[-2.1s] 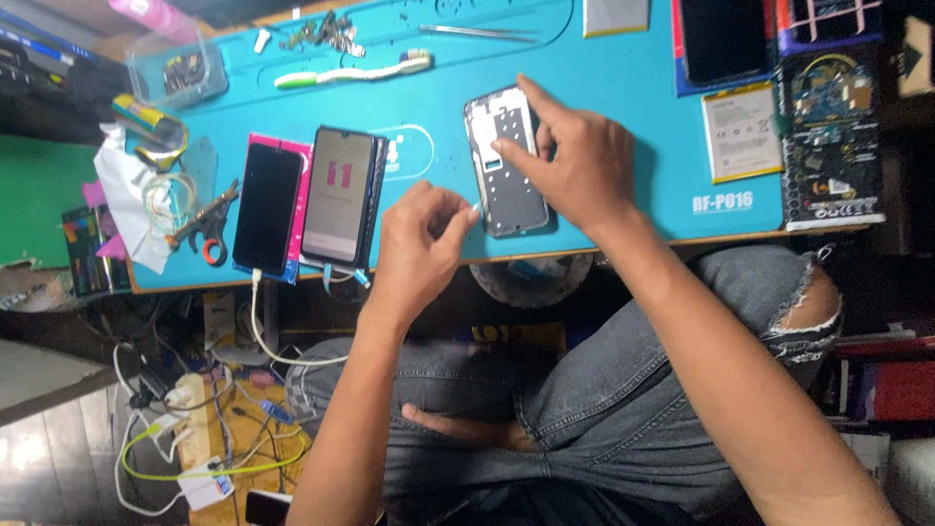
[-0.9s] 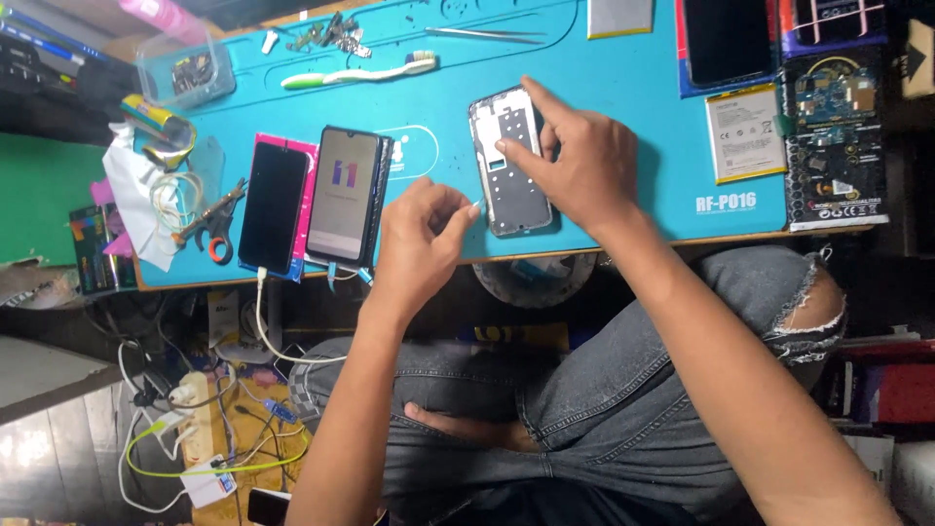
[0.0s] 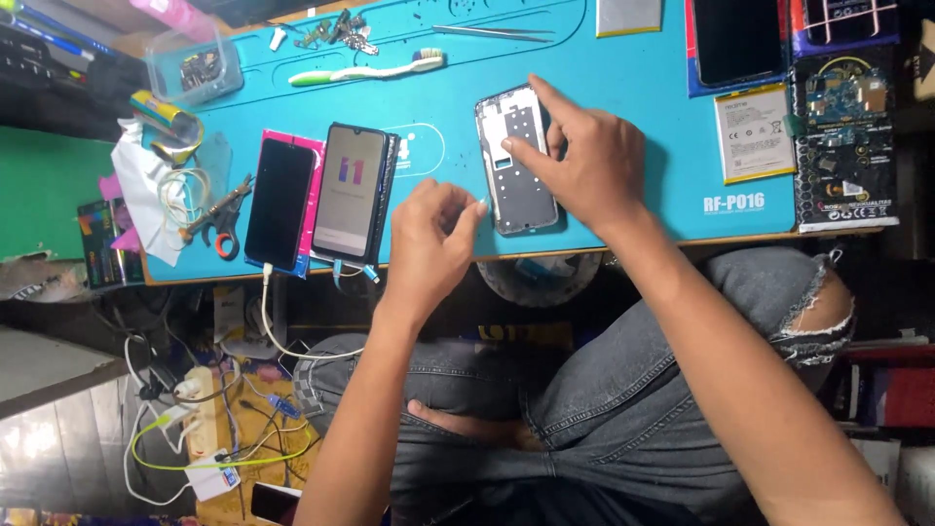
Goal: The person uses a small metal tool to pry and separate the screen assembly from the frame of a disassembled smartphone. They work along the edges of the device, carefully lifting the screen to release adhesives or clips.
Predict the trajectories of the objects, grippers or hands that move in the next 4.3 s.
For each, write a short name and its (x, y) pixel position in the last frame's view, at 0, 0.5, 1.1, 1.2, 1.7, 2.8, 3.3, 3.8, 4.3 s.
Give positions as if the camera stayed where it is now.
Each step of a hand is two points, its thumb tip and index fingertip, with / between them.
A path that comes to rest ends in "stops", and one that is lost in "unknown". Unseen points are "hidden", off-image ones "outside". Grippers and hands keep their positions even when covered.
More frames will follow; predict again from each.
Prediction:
small metal pry tool: (478, 205) (478, 191) (484, 218) (480, 213) (480, 190) (481, 188) (475, 112) (474, 155) (474, 151)
left hand: (479, 201)/(472, 216) (477, 192)/(467, 208) (485, 216)/(474, 230) (483, 208)/(473, 222) (478, 187)/(469, 203) (478, 187)/(475, 201) (471, 114)/(465, 132) (474, 155)/(468, 175) (472, 149)/(465, 171)

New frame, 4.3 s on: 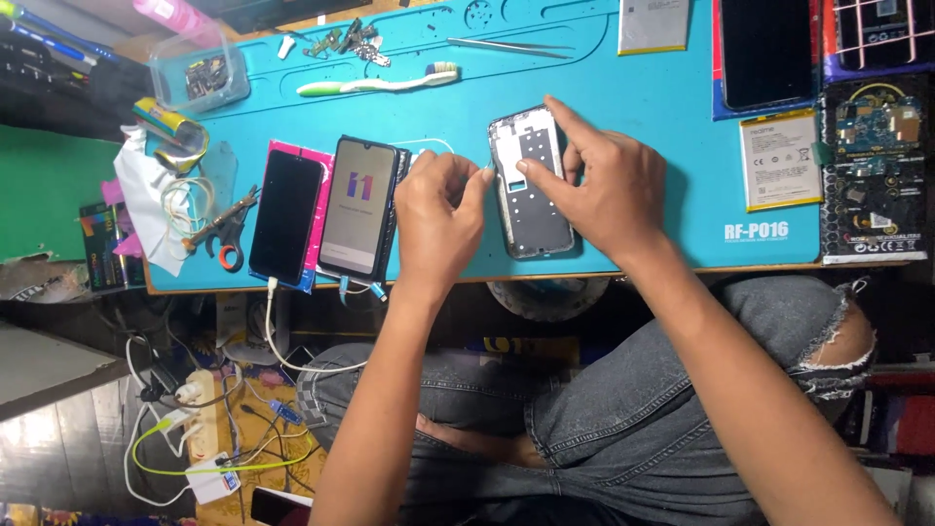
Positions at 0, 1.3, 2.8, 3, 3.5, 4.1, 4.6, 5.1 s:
small metal pry tool: (486, 171) (510, 211) (499, 178) (495, 159) (491, 150) (488, 169) (487, 168) (490, 190)
left hand: (485, 170)/(477, 191) (506, 213)/(505, 221) (495, 176)/(492, 193) (493, 163)/(490, 182) (490, 156)/(483, 175) (487, 168)/(481, 182) (486, 169)/(481, 188) (488, 188)/(481, 204)
right hand: (527, 162)/(546, 98) (550, 153)/(575, 117) (542, 154)/(564, 117) (542, 155)/(562, 118) (540, 155)/(560, 117) stops

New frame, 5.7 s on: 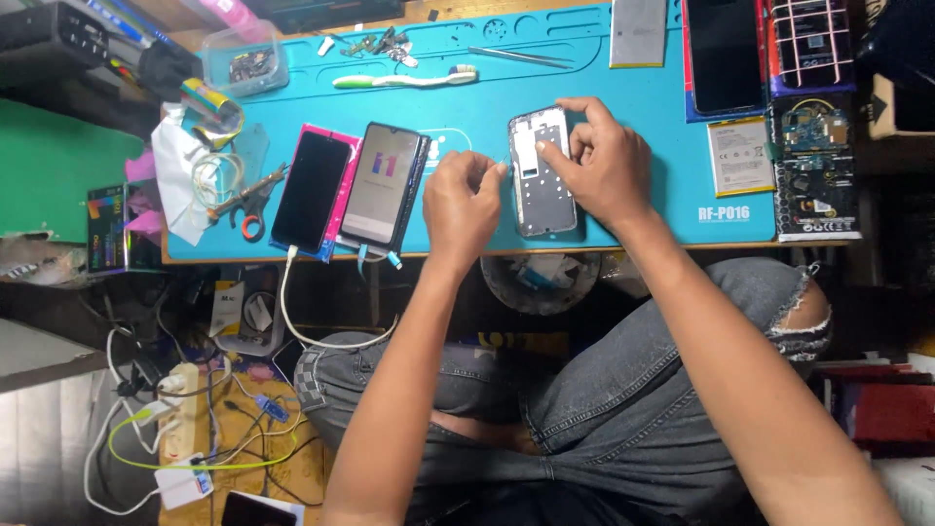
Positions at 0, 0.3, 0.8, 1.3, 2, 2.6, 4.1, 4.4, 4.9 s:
small metal pry tool: (501, 168) (502, 171) (503, 185) (507, 181) (509, 185) (507, 176) (497, 146) (493, 143) (490, 140)
left hand: (501, 170)/(495, 178) (503, 168)/(496, 177) (503, 184)/(497, 190) (509, 181)/(500, 189) (511, 185)/(505, 193) (506, 176)/(502, 184) (497, 149)/(491, 158) stops
right hand: (541, 148)/(557, 111) (541, 150)/(558, 116) (540, 155)/(559, 134) (548, 154)/(565, 123) (553, 154)/(564, 118) (550, 157)/(563, 118) stops

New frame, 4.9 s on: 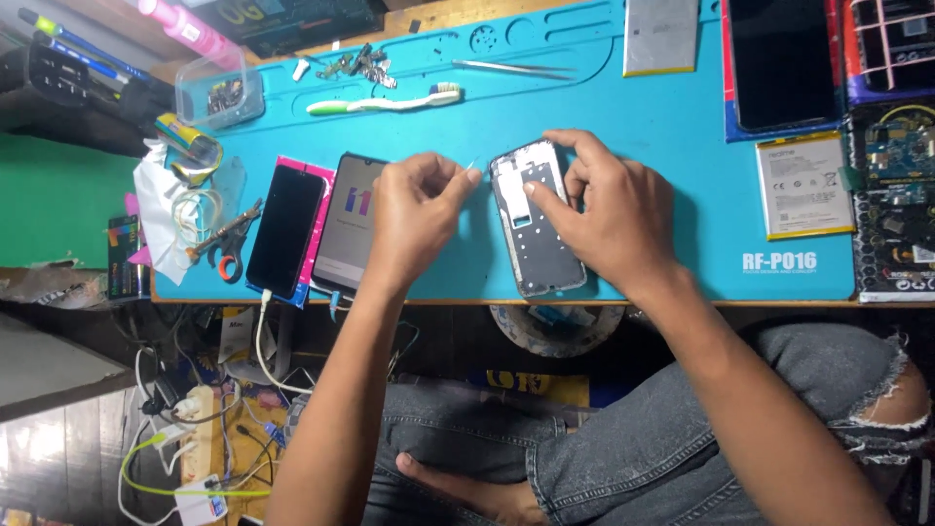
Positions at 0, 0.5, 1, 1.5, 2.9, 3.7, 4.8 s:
small metal pry tool: (470, 169) (476, 192) (477, 197) (485, 235) (485, 258) (489, 300) (440, 256)
left hand: (475, 179)/(468, 188) (480, 196)/(472, 206) (479, 202)/(472, 215) (487, 237)/(479, 245) (491, 256)/(482, 277) (494, 297)/(488, 318) (443, 263)/(446, 242)
right hand: (535, 186)/(548, 139) (536, 187)/(547, 140) (536, 188)/(549, 138) (538, 190)/(550, 142) (528, 186)/(549, 138) (528, 184)/(552, 140) (546, 170)/(578, 131)

